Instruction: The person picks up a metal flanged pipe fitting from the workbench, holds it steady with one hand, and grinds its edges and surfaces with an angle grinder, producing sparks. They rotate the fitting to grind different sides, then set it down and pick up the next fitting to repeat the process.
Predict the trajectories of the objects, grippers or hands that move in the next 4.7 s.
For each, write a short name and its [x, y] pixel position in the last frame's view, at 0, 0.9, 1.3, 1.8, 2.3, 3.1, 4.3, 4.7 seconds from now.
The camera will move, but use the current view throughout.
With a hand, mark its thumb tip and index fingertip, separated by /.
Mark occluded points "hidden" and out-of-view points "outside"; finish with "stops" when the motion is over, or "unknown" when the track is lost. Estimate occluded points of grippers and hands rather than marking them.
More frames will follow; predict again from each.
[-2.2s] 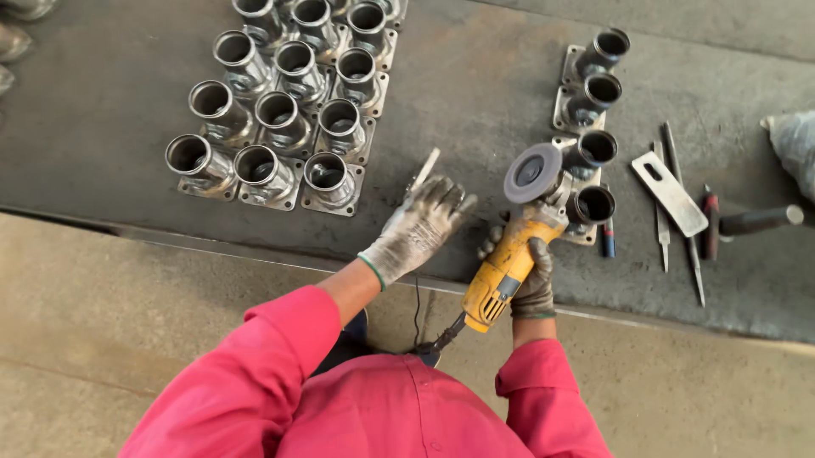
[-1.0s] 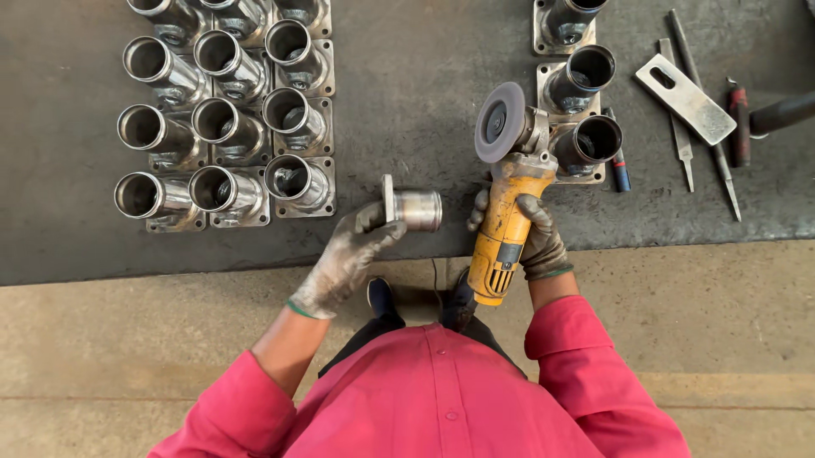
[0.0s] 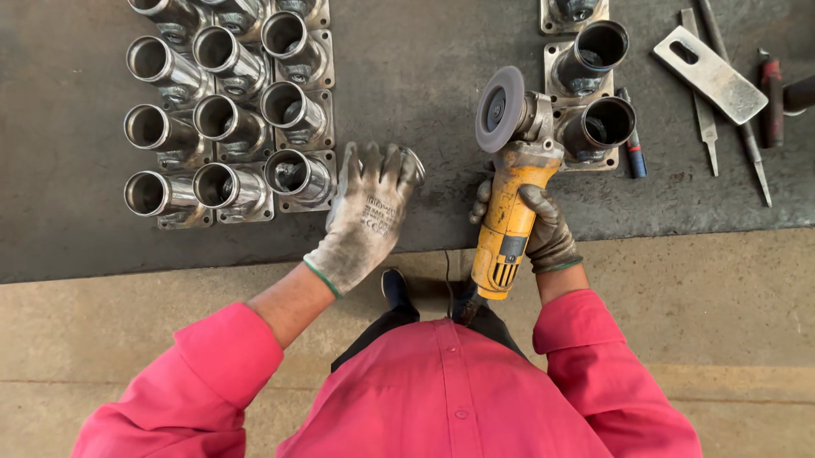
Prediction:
yellow angle grinder: [517, 188] [504, 218] [466, 225] [483, 215] [477, 209] [462, 212] [444, 215] [440, 215]
left hand: [393, 207]/[407, 156] [393, 209]/[386, 200] [392, 220]/[388, 206] [391, 224]/[385, 214] [392, 224]/[384, 215] [386, 220]/[383, 203] [396, 225]/[382, 176] [390, 226]/[380, 165]
right hand: [527, 189]/[494, 162] [480, 244]/[514, 189] [448, 258]/[480, 201] [463, 250]/[502, 200] [456, 241]/[500, 191] [446, 249]/[492, 196] [432, 249]/[477, 191] [433, 254]/[479, 198]

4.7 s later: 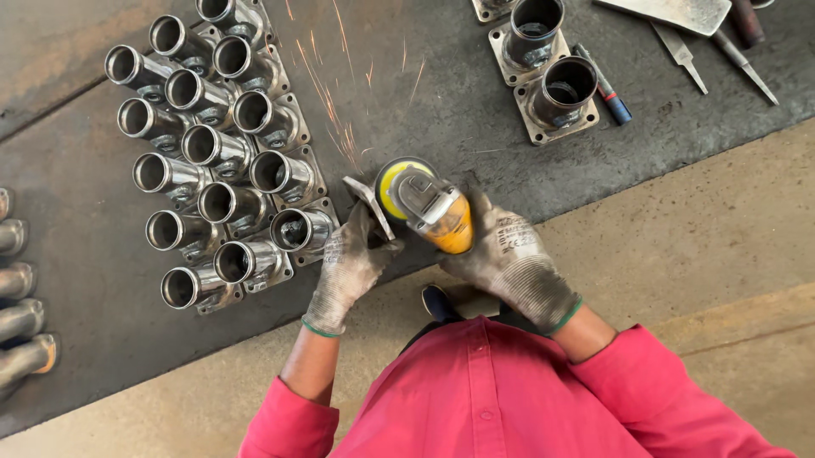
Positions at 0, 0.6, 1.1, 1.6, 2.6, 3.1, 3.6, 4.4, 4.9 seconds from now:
yellow angle grinder: [443, 221] [472, 205] [497, 195] [525, 213] [462, 215] [461, 204] [442, 208] [445, 210] [449, 209]
left hand: [402, 246]/[374, 193] [400, 243]/[368, 190] [401, 243]/[372, 197] [415, 255]/[386, 220] [390, 221]/[391, 218] [391, 228]/[389, 222] [393, 227]/[388, 219] [388, 215]/[386, 219] [386, 210]/[386, 215]
right hand: [448, 260]/[475, 193] [460, 243]/[492, 189] [478, 229]/[519, 164] [500, 247]/[540, 199] [458, 255]/[475, 180] [459, 245]/[486, 179] [452, 239]/[473, 187] [449, 246]/[475, 190] [447, 246]/[474, 185]

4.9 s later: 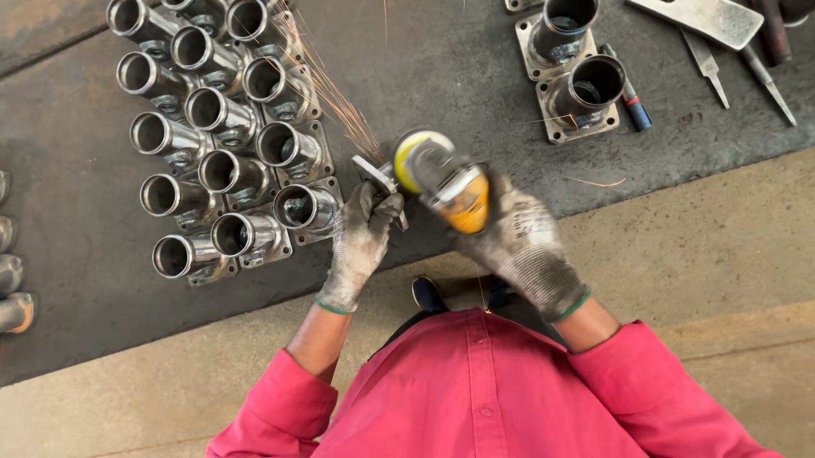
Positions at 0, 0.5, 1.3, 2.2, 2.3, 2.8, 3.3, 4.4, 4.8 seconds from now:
yellow angle grinder: [460, 200] [475, 189] [476, 192] [477, 200] [459, 213] [458, 209] [472, 185] [465, 173] [517, 175]
left hand: [395, 195]/[394, 200] [388, 186]/[386, 189] [385, 182]/[383, 187] [382, 175]/[377, 182] [382, 180]/[379, 185] [390, 190]/[386, 197] [396, 196]/[387, 202] [397, 198]/[391, 204] [372, 170]/[371, 181]
right hand: [454, 238]/[487, 178] [462, 227]/[496, 176] [458, 228]/[492, 181] [456, 229]/[495, 180] [446, 240]/[481, 182] [454, 242]/[474, 188] [458, 224]/[488, 164] [465, 209]/[486, 162] [495, 177]/[505, 141]

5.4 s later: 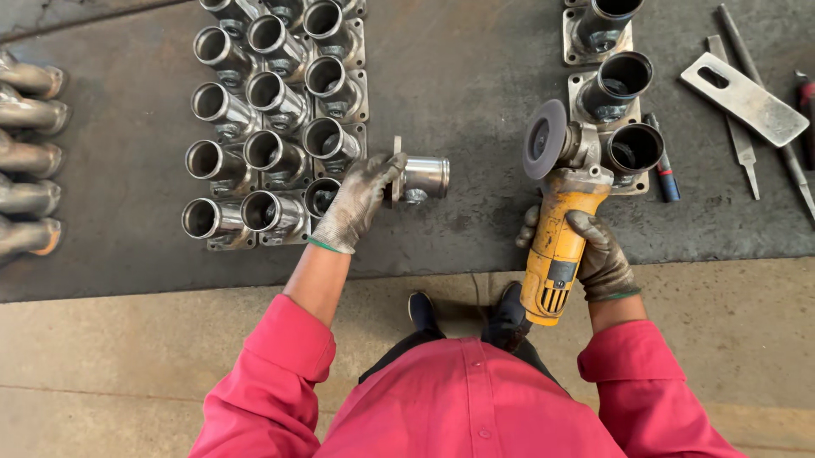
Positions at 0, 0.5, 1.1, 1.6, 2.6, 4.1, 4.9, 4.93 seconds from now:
yellow angle grinder: [564, 214] [567, 217] [565, 218] [536, 210] [514, 189] [538, 221] [520, 216] [522, 218]
steel flanged pipe fitting: [419, 177] [423, 201] [424, 192] [429, 199] [433, 201] [426, 198] stops
left hand: [400, 156]/[402, 176] [424, 235]/[415, 214] [425, 227]/[415, 206] [426, 238]/[416, 217] [421, 245]/[419, 223] [426, 231]/[410, 204] [428, 221]/[409, 198] [428, 220]/[408, 198]
right hand: [575, 214]/[539, 190] [579, 217]/[545, 192] [559, 213]/[548, 195] [511, 241]/[534, 176] [498, 236]/[535, 170] [518, 259]/[563, 206] [506, 253]/[544, 206] [506, 255]/[542, 208]

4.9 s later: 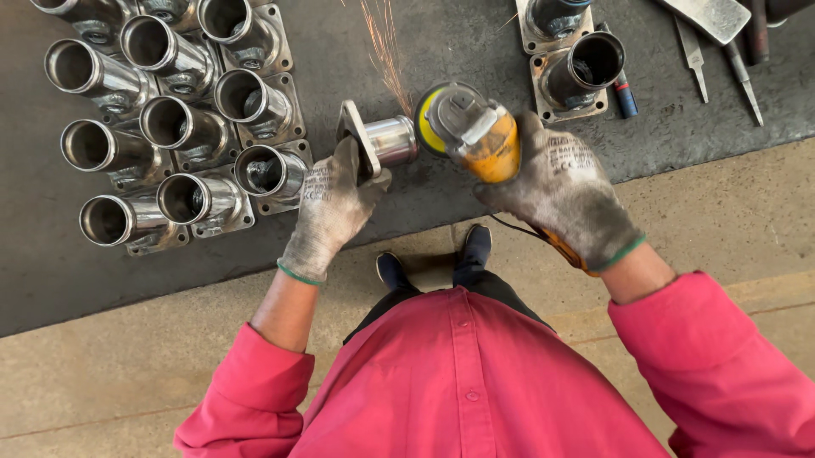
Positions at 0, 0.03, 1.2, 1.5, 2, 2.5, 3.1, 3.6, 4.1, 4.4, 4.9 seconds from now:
yellow angle grinder: [488, 150] [489, 152] [499, 166] [493, 159] [487, 185] [502, 200] [499, 167] [493, 178] [483, 223] [520, 178] [496, 148]
steel flanged pipe fitting: [379, 141] [378, 141] [385, 147] [385, 147] [382, 137] [383, 120] [391, 148] [389, 147] [385, 142] [389, 134] [387, 134]
left hand: [387, 173]/[361, 151] [387, 172]/[360, 151] [394, 180]/[372, 149] [395, 179]/[375, 145] [391, 166]/[363, 152] [383, 133]/[371, 112] [388, 161]/[379, 165] [388, 157]/[381, 164] [383, 173]/[371, 141] [386, 148]/[376, 152] [387, 135]/[373, 148]
right hand: [478, 192]/[510, 135] [478, 195]/[509, 137] [484, 210]/[517, 139] [479, 203]/[517, 141] [477, 215]/[517, 173] [488, 240]/[511, 181] [485, 209]/[518, 137] [484, 217]/[517, 170] [482, 257]/[511, 192] [500, 217]/[543, 159] [481, 190]/[520, 131]

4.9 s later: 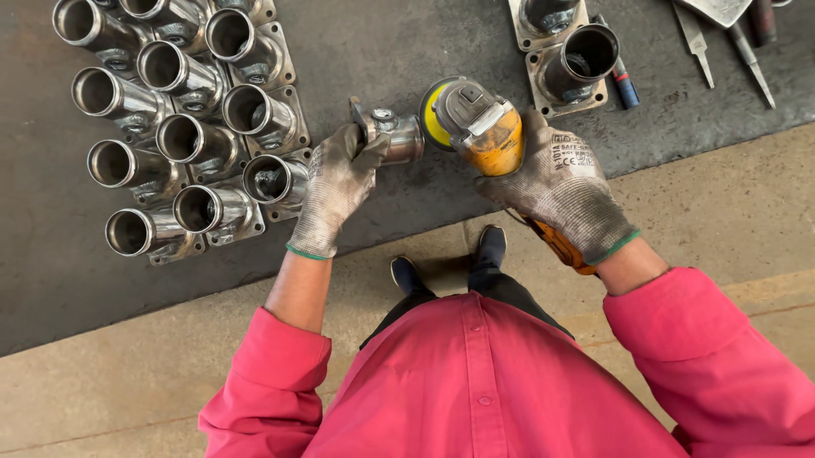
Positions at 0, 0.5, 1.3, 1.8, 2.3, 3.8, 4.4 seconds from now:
yellow angle grinder: [494, 145] [484, 190] [535, 199] [556, 204] [496, 196] [440, 192] [484, 208]
left hand: [387, 139]/[374, 152] [381, 120]/[371, 136] [388, 138]/[376, 127] [340, 125]/[359, 107] [352, 105]/[368, 117] [351, 107]/[363, 114] [347, 108]/[357, 113]
right hand: [480, 188]/[518, 127] [476, 221]/[512, 173] [508, 234]/[547, 183] [526, 225]/[552, 169] [469, 225]/[490, 164] [441, 241]/[455, 164] [464, 246]/[482, 185]

